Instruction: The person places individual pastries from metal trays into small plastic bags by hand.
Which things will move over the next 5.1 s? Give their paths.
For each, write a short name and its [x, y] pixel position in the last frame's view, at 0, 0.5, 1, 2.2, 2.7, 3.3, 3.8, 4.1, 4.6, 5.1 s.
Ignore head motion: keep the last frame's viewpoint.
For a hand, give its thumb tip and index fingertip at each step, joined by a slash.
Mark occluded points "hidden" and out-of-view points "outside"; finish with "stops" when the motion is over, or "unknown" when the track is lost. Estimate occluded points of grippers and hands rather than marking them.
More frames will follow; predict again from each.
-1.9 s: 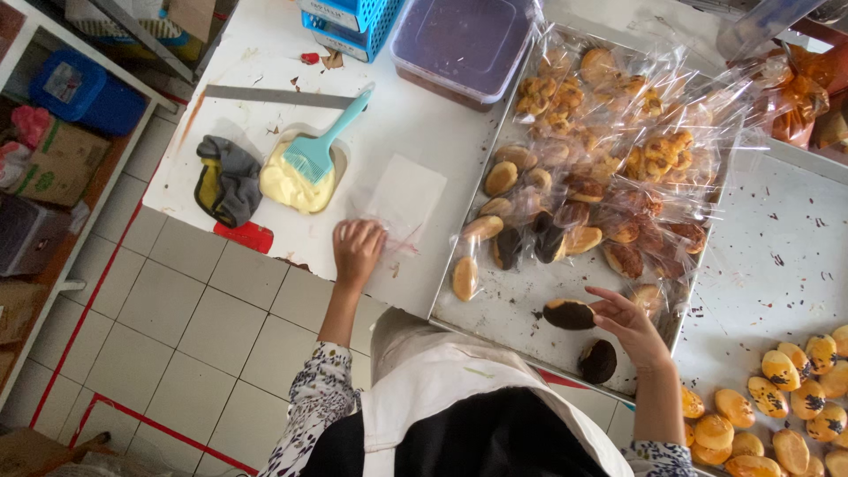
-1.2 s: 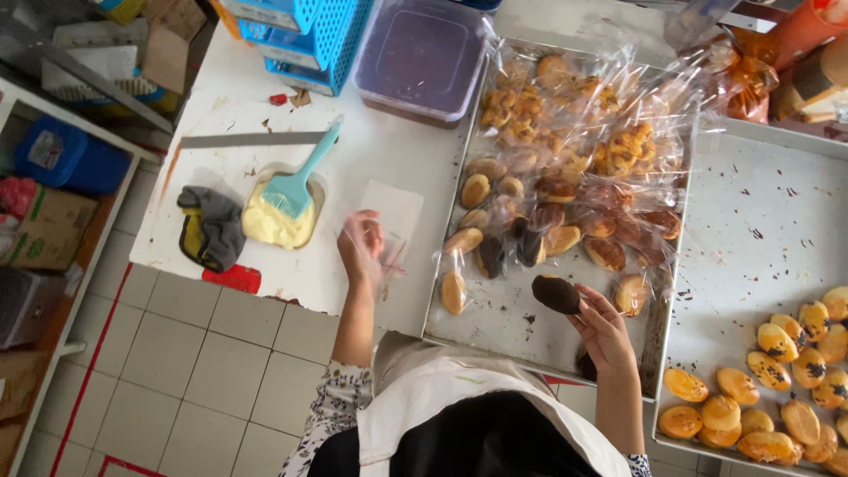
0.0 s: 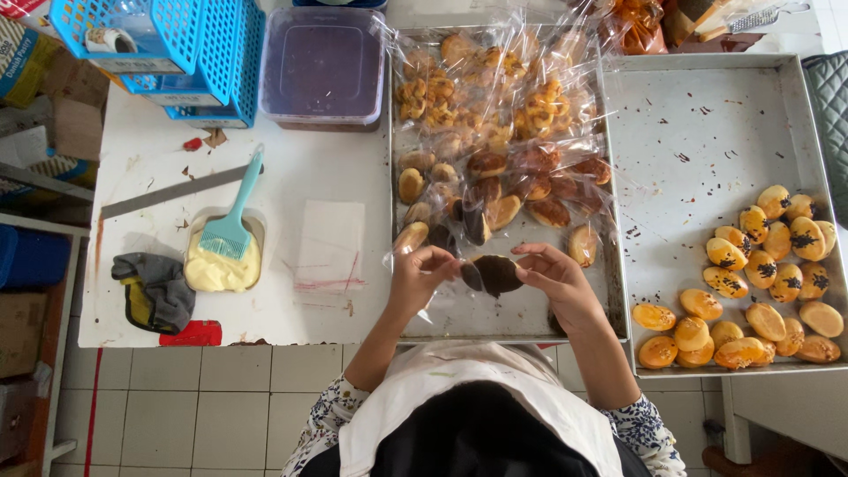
chocolate-coated oval pastry: [492, 274] [497, 284] [472, 291] [455, 265] stops
chocolate-coated oval pastry: [556, 322] [556, 322] [556, 322] [556, 318] [551, 300] [548, 288] [515, 263] [513, 255] [482, 246] [476, 263]
small clear plastic bag: [448, 278] [483, 285] [470, 278] [451, 253] stops
small clear plastic bag: hidden hidden hidden [308, 252] [320, 251] [300, 256] [308, 245] [334, 267] [437, 251] [458, 259]
left hand: [459, 263]/[458, 263] [474, 296]/[475, 270] [477, 275]/[481, 253] [266, 238]/[293, 226] [316, 248]/[301, 224] [284, 243]/[292, 239] [277, 215]/[277, 214] [344, 238]/[349, 239] [440, 268]/[441, 262] [456, 277]/[461, 259]
right hand: [522, 272]/[519, 253] [521, 277]/[508, 251] [513, 269]/[492, 266] [546, 302]/[543, 300] [553, 282]/[546, 281] [559, 271]/[549, 268] [535, 249]/[519, 247] [535, 240]/[519, 240] [510, 224]/[491, 226] [488, 246]/[479, 241]

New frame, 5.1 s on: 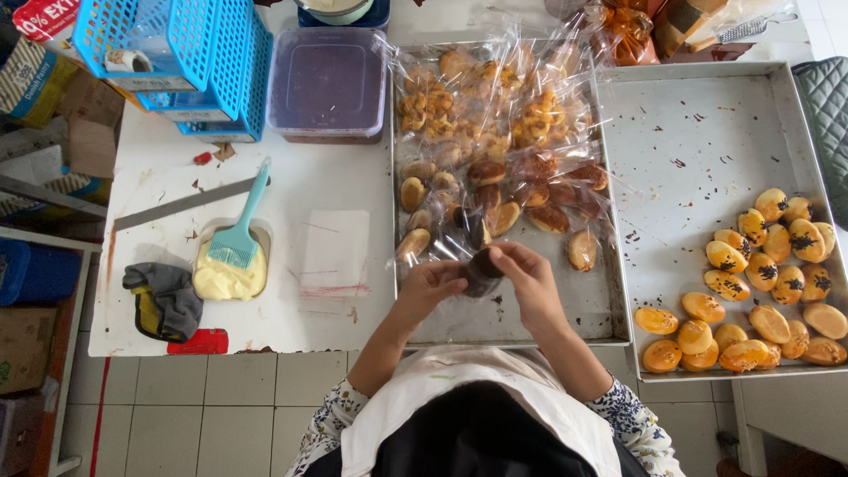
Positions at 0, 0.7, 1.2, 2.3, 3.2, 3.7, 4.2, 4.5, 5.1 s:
chocolate-coated oval pastry: [482, 270] [465, 299] [443, 290] hidden [494, 258] stops
grey and yellow cloth: [163, 301] [163, 301] [163, 301] [68, 331] outside [361, 305] stops
golden pastry with chocolate sprinkles: [725, 256] [725, 256] [725, 256] [725, 256] [725, 256] [725, 256] [725, 256] [621, 223] [691, 268]
small clear plastic bag: [466, 265] [458, 273] [441, 272] hidden [485, 251] stops
small clear plastic bag: hidden hidden hidden hidden hidden [240, 318] [475, 277] [497, 284] [615, 289]
left hand: [464, 283]/[468, 265] [452, 280]/[459, 272] [405, 285]/[400, 280] [91, 354]/[104, 330] [131, 295]/[76, 304] [222, 327]/[215, 314] [466, 302]/[484, 292] [505, 285]/[511, 284] [628, 295]/[625, 297]
right hand: [496, 252]/[487, 247] [474, 299]/[471, 295] [449, 276]/[451, 261] [132, 343]/[119, 333] [326, 380]/[322, 388] [412, 323]/[398, 308] [490, 285]/[488, 252] [607, 226]/[634, 203] [691, 266]/[679, 254]

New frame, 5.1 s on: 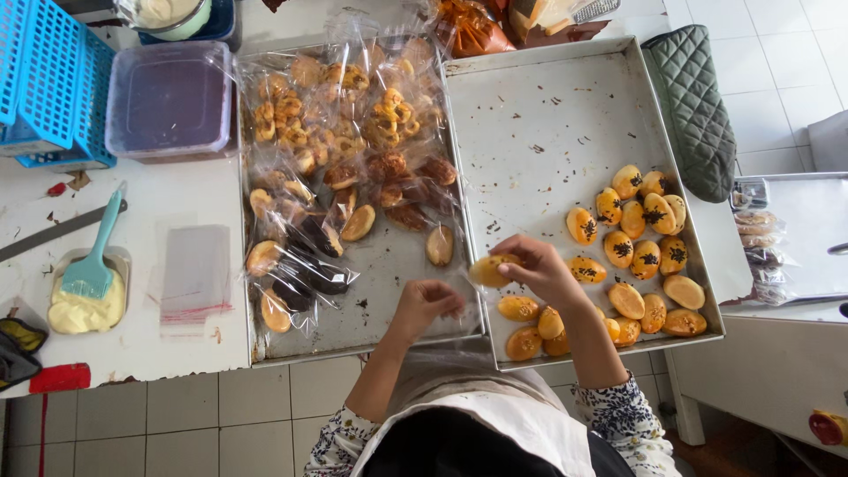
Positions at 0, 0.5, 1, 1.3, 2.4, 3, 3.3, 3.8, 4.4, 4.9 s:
golden pastry with chocolate sprinkles: [494, 270] [520, 296] [490, 296] [485, 281] stops
golden pastry with chocolate sprinkles: [582, 225] [582, 225] [582, 225] [582, 225] [550, 240] [533, 262] [547, 264] [548, 261] [526, 301] [485, 333]
small clear plastic bag: [457, 291] [511, 301] [488, 298] [483, 283] stops
small clear plastic bag: hidden hidden hidden [224, 264] [456, 259] [490, 287] [495, 287] [511, 294] [509, 308] [486, 338]
left hand: [459, 298]/[459, 300] [509, 295]/[518, 294] [371, 270]/[371, 264] [215, 277]/[202, 265] [454, 266]/[459, 260] [495, 312]/[492, 300] [487, 288]/[492, 286] [496, 302]/[495, 299] [489, 298]/[500, 302] [483, 302]/[489, 291]
right hand: [500, 268]/[494, 256] [523, 277]/[519, 273] [494, 292]/[484, 279] [526, 249]/[521, 245] [545, 254]/[552, 229] [543, 270]/[537, 247] [563, 270]/[553, 248] [565, 264]/[554, 246] [539, 302]/[524, 278] [501, 323]/[486, 311]

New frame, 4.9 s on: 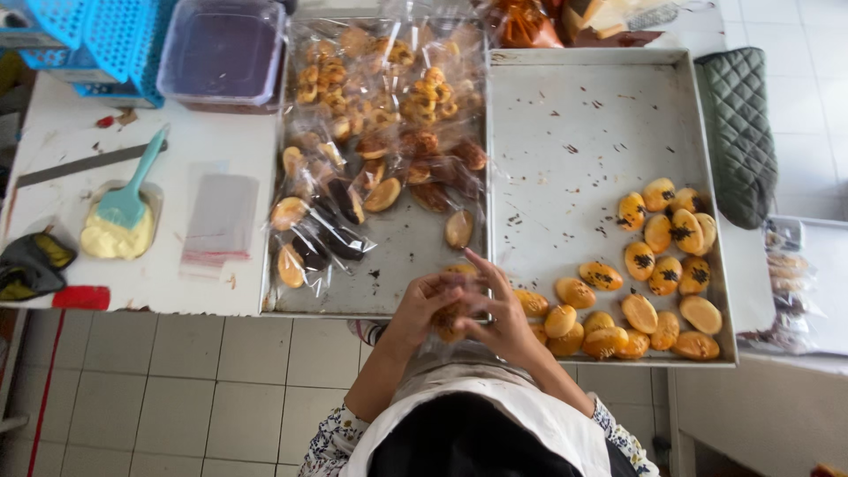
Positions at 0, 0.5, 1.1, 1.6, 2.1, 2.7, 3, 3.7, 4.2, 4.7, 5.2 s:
golden pastry with chocolate sprinkles: [450, 318] [472, 304] [434, 283] [410, 289] stops
golden pastry with chocolate sprinkles: [631, 212] [631, 212] [631, 212] [631, 212] [569, 210] [478, 257] [473, 270] [457, 266] [423, 244] [458, 295] [458, 295]
golden pastry with chocolate sprinkles: [659, 195] [659, 195] [659, 195] [659, 195] [659, 195] [659, 195] [659, 195] [659, 195] [659, 195] [659, 195] [638, 188]
small clear plastic bag: [448, 322] [430, 314] [433, 282] [388, 289] stops
small clear plastic bag: hidden [216, 226] [199, 206] [349, 231] [423, 251] [448, 271] [456, 278] [454, 270] [425, 265] [455, 297] [455, 297]
small clear plastic bag: hidden hidden hidden hidden hidden hidden hidden hidden hidden [221, 218] [248, 215]
left hand: [456, 290]/[466, 281] [200, 236]/[185, 226] [163, 215]/[163, 226] [380, 246]/[368, 235] [427, 245]/[432, 239] [462, 272]/[461, 261] [455, 269]/[461, 265] [467, 277]/[460, 253] [437, 289]/[426, 272] [218, 235]/[208, 230] [235, 230]/[230, 229]
right hand: [470, 313]/[456, 298] [490, 308]/[491, 306] [444, 292]/[440, 286] [587, 238]/[602, 227] [561, 221]/[575, 206] [485, 274]/[482, 239] [482, 287]/[473, 253] [463, 268]/[473, 252] [447, 299]/[439, 276] [538, 287]/[533, 283] [623, 192]/[650, 179]

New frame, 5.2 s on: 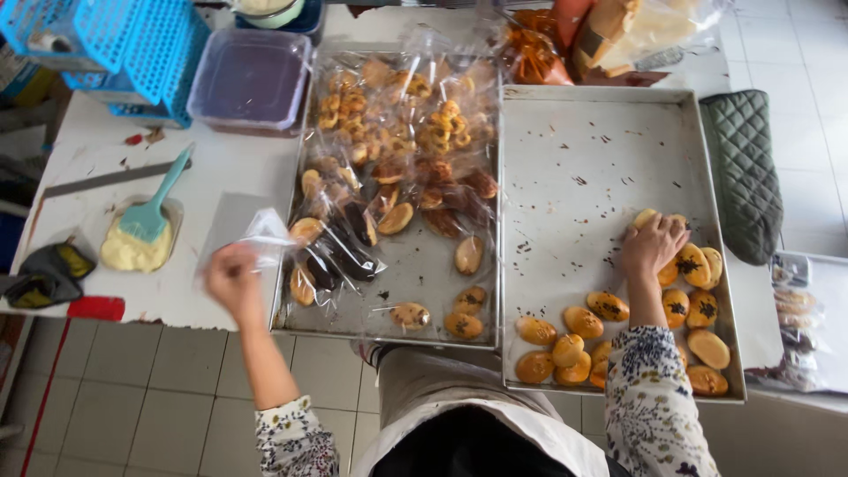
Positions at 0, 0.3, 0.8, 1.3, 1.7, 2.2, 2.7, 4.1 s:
golden pastry with chocolate sprinkles: [645, 220] [589, 222] [523, 267] [486, 316] [493, 293] [504, 288] [482, 288] [480, 277]
golden pastry with chocolate sprinkles: [677, 223] [615, 224] [601, 235] stops
small clear plastic bag: [262, 238] [404, 271] [430, 282] [444, 298] [450, 300] [465, 305] [461, 307] [464, 299]
left hand: [249, 253]/[245, 252] [398, 271]/[397, 266] [437, 273]/[435, 267] [436, 264]/[442, 263] [462, 311]/[456, 289] [466, 314]/[458, 312] [454, 307]/[461, 314] [469, 308]/[452, 264]
right hand: [630, 224]/[657, 212] [587, 227]/[598, 211] [534, 255]/[545, 241] [486, 315]/[477, 303] [494, 298]/[485, 288] [502, 298]/[516, 282] [485, 298]/[488, 279] [485, 287]/[489, 268]

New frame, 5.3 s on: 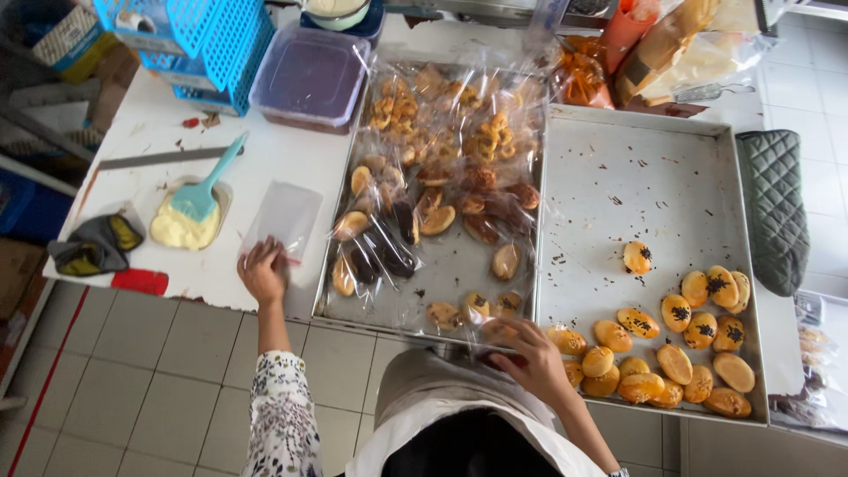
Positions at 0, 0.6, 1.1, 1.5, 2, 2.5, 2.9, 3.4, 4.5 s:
golden pastry with chocolate sprinkles: [637, 257] [637, 257] [633, 260] [574, 269] [534, 298] [466, 315] [477, 274] [477, 274] hidden
golden oval pastry: [694, 288] [694, 288] [694, 288] [694, 288] [694, 288] [694, 288] [694, 288] [691, 288] [488, 299]
small clear plastic bag: [278, 228] [438, 325] [486, 288] [541, 298] [518, 310] [467, 298] [482, 279] [482, 279] hidden
small clear plastic bag: hidden hidden hidden hidden hidden hidden [279, 219] [282, 223] [467, 272]
left hand: [283, 251]/[281, 242] [424, 308]/[441, 304] [501, 294]/[500, 288] [543, 311]/[546, 307] [515, 296]/[532, 306] [461, 274]/[465, 274] [288, 238]/[284, 226] [276, 227]/[272, 229] [451, 262]/[474, 240]
right hand: [494, 358]/[495, 341] [446, 336]/[473, 290] [627, 267]/[648, 242] [611, 283]/[594, 253] [555, 309]/[545, 279] [478, 300]/[474, 297] [508, 319]/[508, 312] [685, 284]/[712, 287] [495, 320]/[486, 282]

